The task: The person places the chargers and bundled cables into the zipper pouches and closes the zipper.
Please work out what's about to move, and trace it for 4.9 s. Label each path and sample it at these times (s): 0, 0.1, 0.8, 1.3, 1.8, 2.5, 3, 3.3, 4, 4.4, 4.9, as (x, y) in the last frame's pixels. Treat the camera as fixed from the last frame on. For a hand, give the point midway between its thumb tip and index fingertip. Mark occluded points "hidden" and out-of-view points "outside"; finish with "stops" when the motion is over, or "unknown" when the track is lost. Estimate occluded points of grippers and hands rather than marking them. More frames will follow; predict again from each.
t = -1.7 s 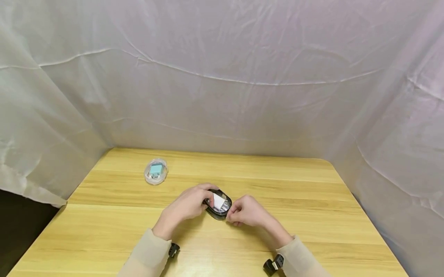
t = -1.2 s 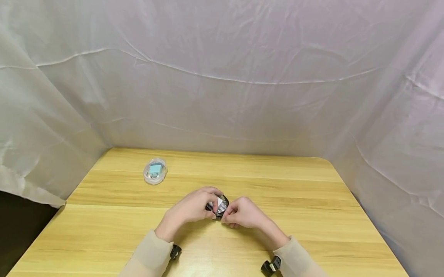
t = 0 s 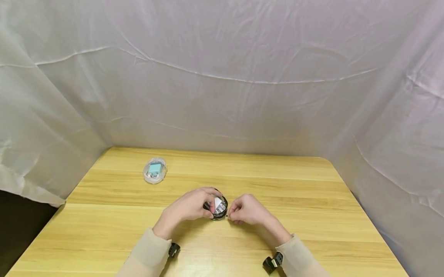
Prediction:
right hand: (232, 218) (232, 218) (225, 222) (226, 222) (228, 220) (228, 220) (224, 222) (225, 222) (228, 220) (227, 221) (223, 224)

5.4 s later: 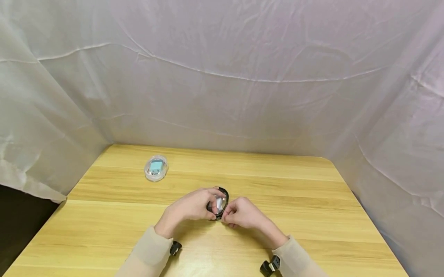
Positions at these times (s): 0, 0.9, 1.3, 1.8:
right hand: (226, 221) (229, 218) (229, 217) (225, 212)

